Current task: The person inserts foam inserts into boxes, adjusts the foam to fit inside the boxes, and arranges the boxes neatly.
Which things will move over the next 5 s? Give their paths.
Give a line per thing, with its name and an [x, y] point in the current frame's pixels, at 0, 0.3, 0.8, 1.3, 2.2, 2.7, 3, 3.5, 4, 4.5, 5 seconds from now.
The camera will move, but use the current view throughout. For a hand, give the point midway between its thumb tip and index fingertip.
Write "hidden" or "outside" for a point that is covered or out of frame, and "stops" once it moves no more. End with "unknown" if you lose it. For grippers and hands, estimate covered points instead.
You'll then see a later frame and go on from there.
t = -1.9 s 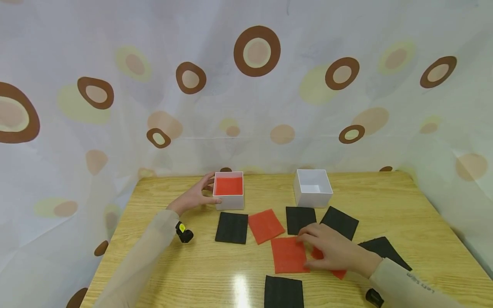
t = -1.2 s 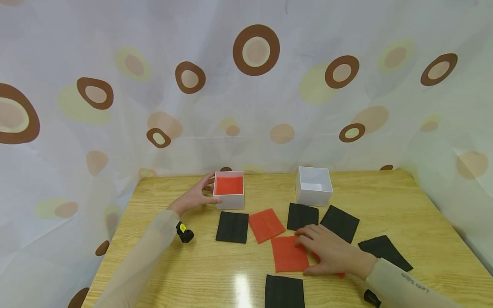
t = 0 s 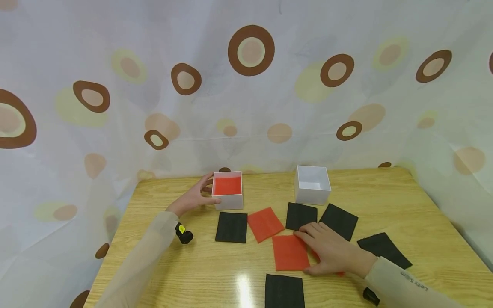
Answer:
red foam square: [291, 253] [291, 254] [291, 254] [289, 239] [252, 193] [242, 182] [235, 180] [228, 182] stops
right hand: [300, 248] [300, 249] [300, 248] [300, 233] [268, 191] [257, 181] [250, 178] [241, 179] stops

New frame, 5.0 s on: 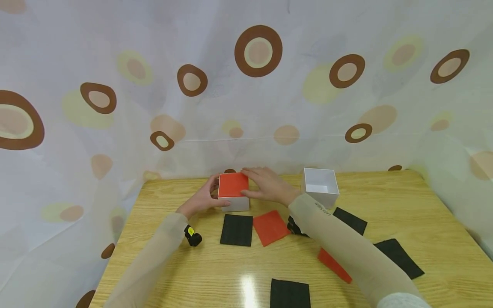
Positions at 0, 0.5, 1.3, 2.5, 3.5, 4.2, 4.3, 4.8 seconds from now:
right hand: [247, 182] [246, 184] [249, 192] [248, 198] [234, 197] [243, 191] stops

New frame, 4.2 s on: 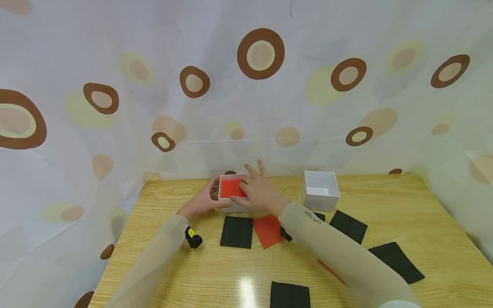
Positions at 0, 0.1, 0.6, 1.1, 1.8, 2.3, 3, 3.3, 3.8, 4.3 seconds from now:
right hand: [244, 193] [247, 193] [247, 194] [238, 194] [228, 197] [238, 202] [248, 199] [249, 199] [253, 198] [276, 208]

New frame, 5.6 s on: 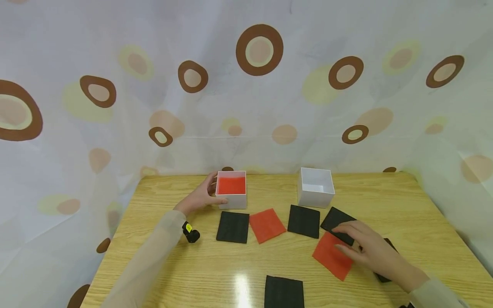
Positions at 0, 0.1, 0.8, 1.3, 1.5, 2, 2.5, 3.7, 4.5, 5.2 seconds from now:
right hand: [336, 236] [337, 239] [344, 252] [342, 258] [340, 256] [342, 255] [345, 251] [343, 253] stops

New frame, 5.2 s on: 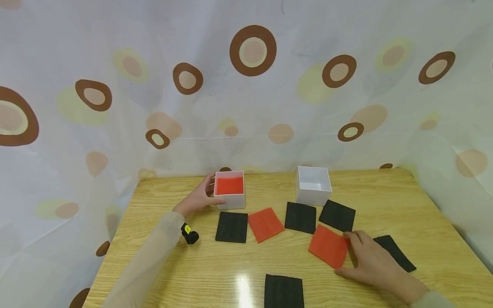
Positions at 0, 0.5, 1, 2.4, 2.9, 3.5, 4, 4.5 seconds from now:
red foam square: [329, 246] [326, 245] [325, 242] [294, 212] [278, 203] [261, 191] [246, 185] [237, 180]
right hand: [339, 250] [337, 247] [335, 242] [306, 212] [293, 202] [275, 190] [262, 184] [251, 179]

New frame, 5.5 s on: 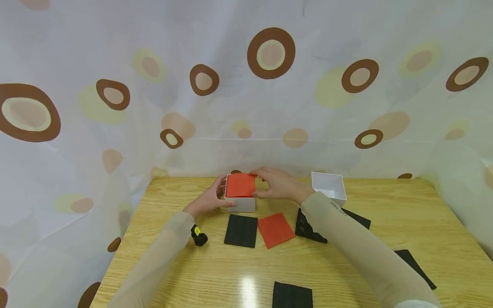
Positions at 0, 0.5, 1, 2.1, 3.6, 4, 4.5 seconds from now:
right hand: [256, 184] [254, 183] [253, 188] [250, 197] [235, 201] [235, 199] [234, 197]

